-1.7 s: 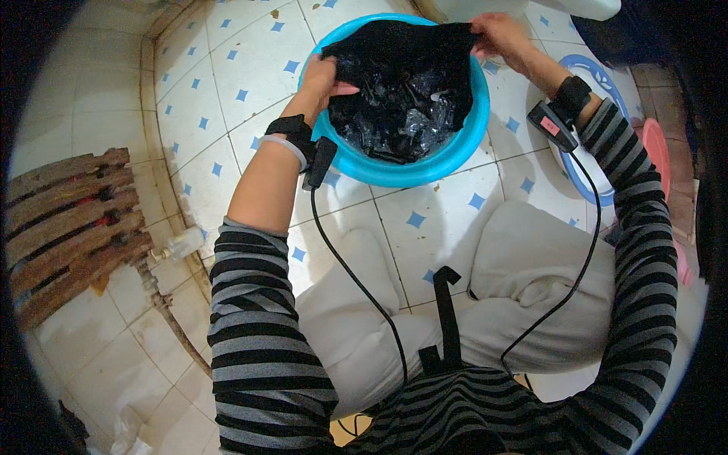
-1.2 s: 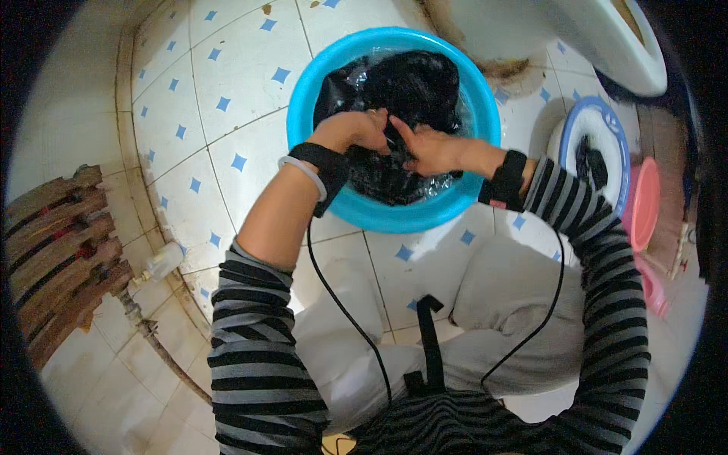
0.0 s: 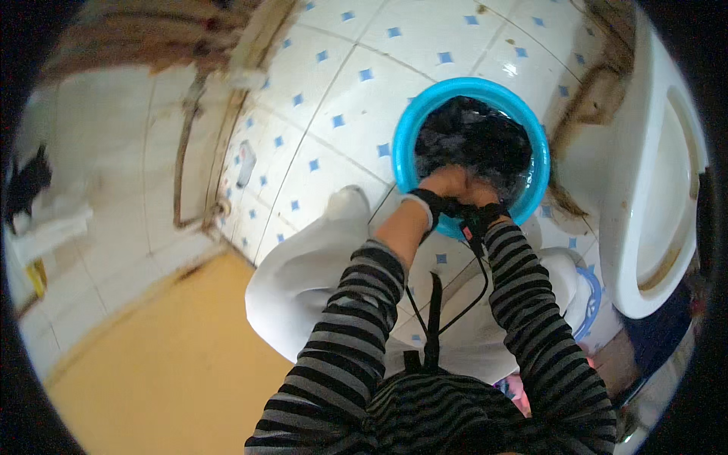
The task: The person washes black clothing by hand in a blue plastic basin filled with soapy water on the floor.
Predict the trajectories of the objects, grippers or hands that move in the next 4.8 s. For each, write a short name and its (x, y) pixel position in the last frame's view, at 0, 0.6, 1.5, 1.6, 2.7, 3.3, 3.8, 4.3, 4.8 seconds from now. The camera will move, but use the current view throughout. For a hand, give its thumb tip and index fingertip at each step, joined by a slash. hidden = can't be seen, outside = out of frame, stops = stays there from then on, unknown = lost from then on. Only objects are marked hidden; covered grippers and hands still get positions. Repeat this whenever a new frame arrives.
black garment: (472, 142) (491, 153) (507, 191) (504, 192) (508, 167) (496, 186) (512, 175) stops
blue plastic basin: (471, 157) (471, 157) (471, 157) (471, 157) (471, 157) (471, 157) (492, 201) (506, 207) (505, 205)
yellow wooden door: (165, 370) (165, 370) (165, 370) (165, 370) (247, 430) (233, 407) (224, 387) (136, 307) (83, 292)
left hand: (464, 189)/(465, 187) (486, 231)/(484, 231) (267, 266)/(261, 245) (243, 307)/(241, 287) (321, 422)/(318, 421) (321, 427)/(315, 426) (321, 419)/(335, 413) (313, 434)/(311, 420) (237, 118)/(233, 72)
right hand: (455, 202)/(461, 185) (495, 200)/(500, 196) (489, 200)/(493, 191) (486, 194)/(491, 190) (491, 161)/(492, 160) (476, 187)/(477, 178) (436, 213)/(449, 204) (441, 203)/(440, 196) (437, 189)/(437, 182)

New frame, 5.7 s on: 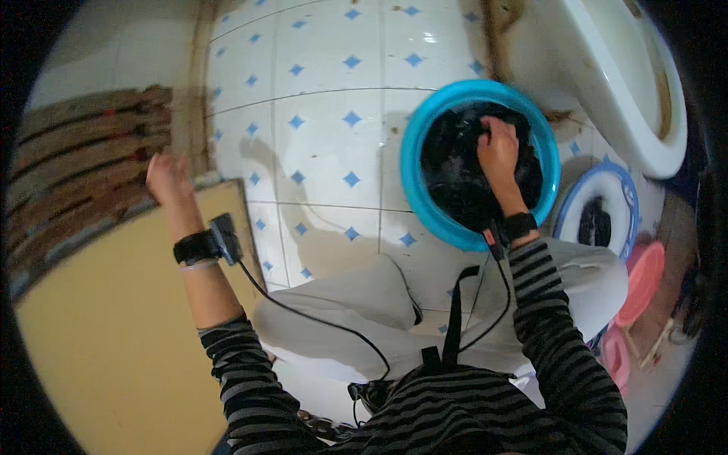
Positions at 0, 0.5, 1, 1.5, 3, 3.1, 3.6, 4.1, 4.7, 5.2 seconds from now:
black garment: (475, 162) (479, 166) (484, 176) (513, 164) (480, 171) (478, 172) (483, 162) (478, 160) (471, 164) (486, 159)
yellow wooden door: (131, 330) (173, 290) stops
left hand: (173, 151)/(175, 148) (468, 184)/(476, 143) (468, 176)/(467, 156) (507, 190)/(518, 163) (468, 151)/(482, 128) (468, 152)/(482, 129) (459, 142)/(460, 123) (454, 185)/(476, 164) (460, 154)/(471, 144) (474, 126)/(476, 112)
right hand: (484, 134)/(487, 123) (484, 183)/(492, 143) (490, 154)/(489, 148) (550, 158)/(535, 134) (509, 170)/(489, 132) (511, 166)/(488, 131) (527, 166)/(523, 140) (512, 189)/(492, 167) (494, 161)/(477, 139) (534, 172)/(535, 145)

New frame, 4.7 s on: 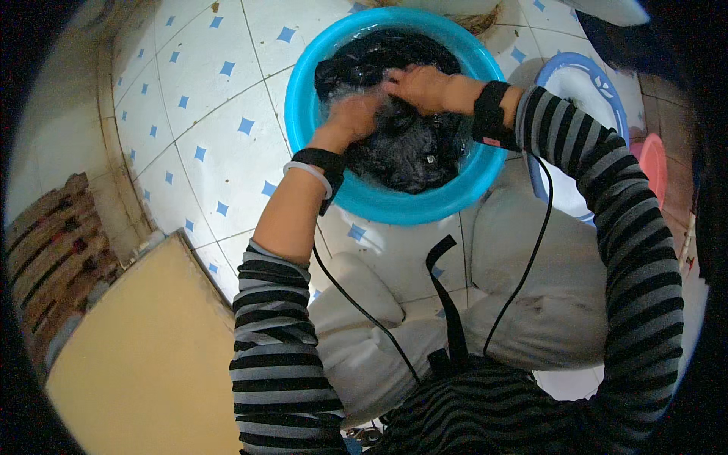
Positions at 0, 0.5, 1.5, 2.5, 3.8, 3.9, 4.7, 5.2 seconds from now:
black garment: (398, 119) (401, 111) (390, 95) (410, 102) (400, 107) (414, 100) (423, 99) (400, 111)
left hand: (373, 114)/(383, 97) (361, 72)/(356, 54) (426, 155)/(397, 102) (355, 101)/(358, 94) (387, 116)/(374, 73) (400, 111)/(390, 73) (403, 55)/(400, 57) (393, 138)/(387, 87)
right hand: (418, 104)/(386, 87) (444, 82)/(435, 51) (445, 118)/(410, 103) (458, 50)/(460, 44) (412, 86)/(396, 61) (412, 70)/(395, 45) (435, 28)/(442, 21) (451, 126)/(407, 102)

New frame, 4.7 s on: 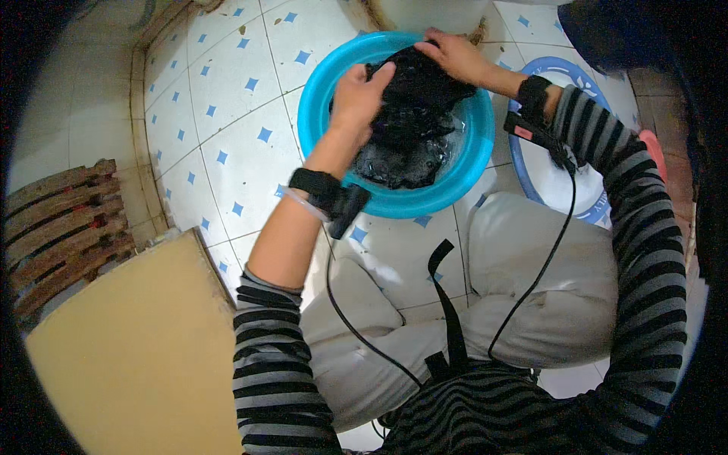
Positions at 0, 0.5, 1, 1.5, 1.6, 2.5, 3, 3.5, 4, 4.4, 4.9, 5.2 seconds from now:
black garment: (409, 108) (395, 124) (398, 133) (393, 96) (390, 91) (400, 130) (403, 121) (407, 106) (402, 115) (381, 96) (395, 113) (401, 120)
left hand: (387, 70)/(387, 73) (390, 149)/(383, 104) (382, 138)/(381, 123) (371, 93)/(365, 79) (355, 71)/(354, 54) (380, 138)/(377, 129) (357, 105)/(364, 96) (363, 136)/(358, 118) (374, 89)/(371, 59) (312, 65)/(316, 47) (358, 133)/(373, 106) (368, 123)/(376, 107)
right hand: (416, 48)/(423, 42) (442, 136)/(401, 116) (424, 109)/(404, 103) (420, 51)/(398, 23) (437, 48)/(425, 26) (419, 121)/(395, 110) (425, 100)/(404, 83) (465, 60)/(432, 45) (445, 74)/(406, 70) (448, 49)/(411, 35) (436, 139)/(393, 121) (428, 124)/(403, 117)

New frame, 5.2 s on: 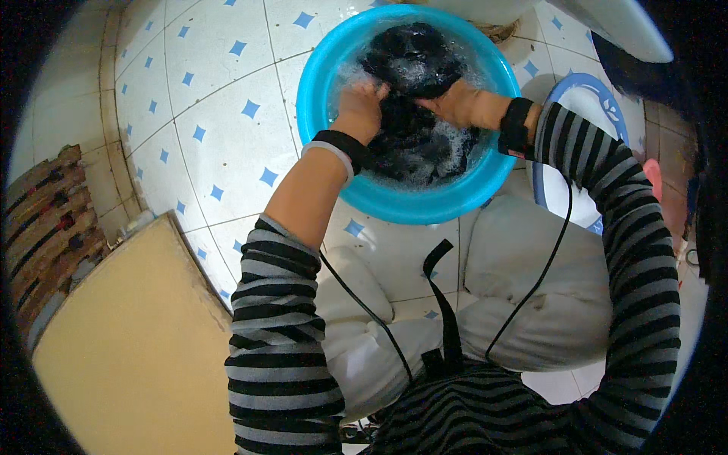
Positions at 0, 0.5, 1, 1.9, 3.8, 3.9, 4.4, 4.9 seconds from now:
black garment: (412, 102) (418, 109) (429, 74) (419, 108) (420, 108) (410, 107) (401, 114) (428, 96)
left hand: (375, 102)/(386, 84) (365, 103)/(373, 75) (370, 40)/(371, 17) (379, 97)/(384, 78) (372, 132)/(387, 98) (373, 140)/(391, 108) (367, 124)/(378, 116) (404, 13)/outside
right hand: (441, 111)/(413, 99) (464, 96)/(448, 73) (497, 27)/(470, 4) (438, 93)/(408, 63) (460, 98)/(422, 77) (454, 102)/(414, 79) (417, 98)/(398, 82) (420, 40)/(407, 17)

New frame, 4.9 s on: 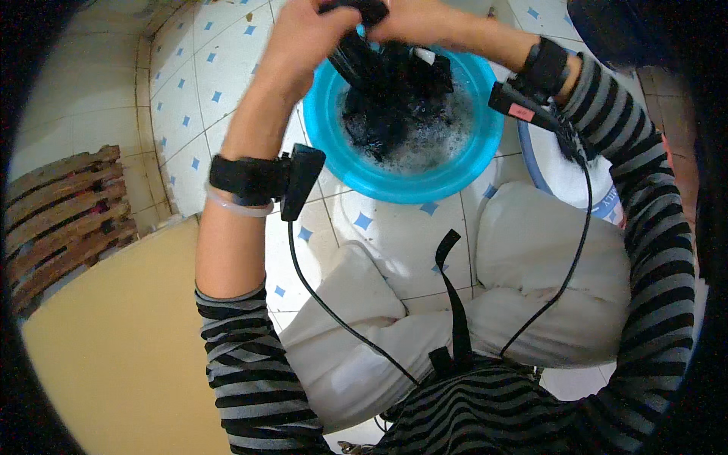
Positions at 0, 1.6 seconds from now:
black garment: (387, 80) (397, 106)
left hand: (353, 22)/(357, 11) (356, 81)/(359, 81)
right hand: (371, 39)/(359, 25) (397, 84)/(388, 76)

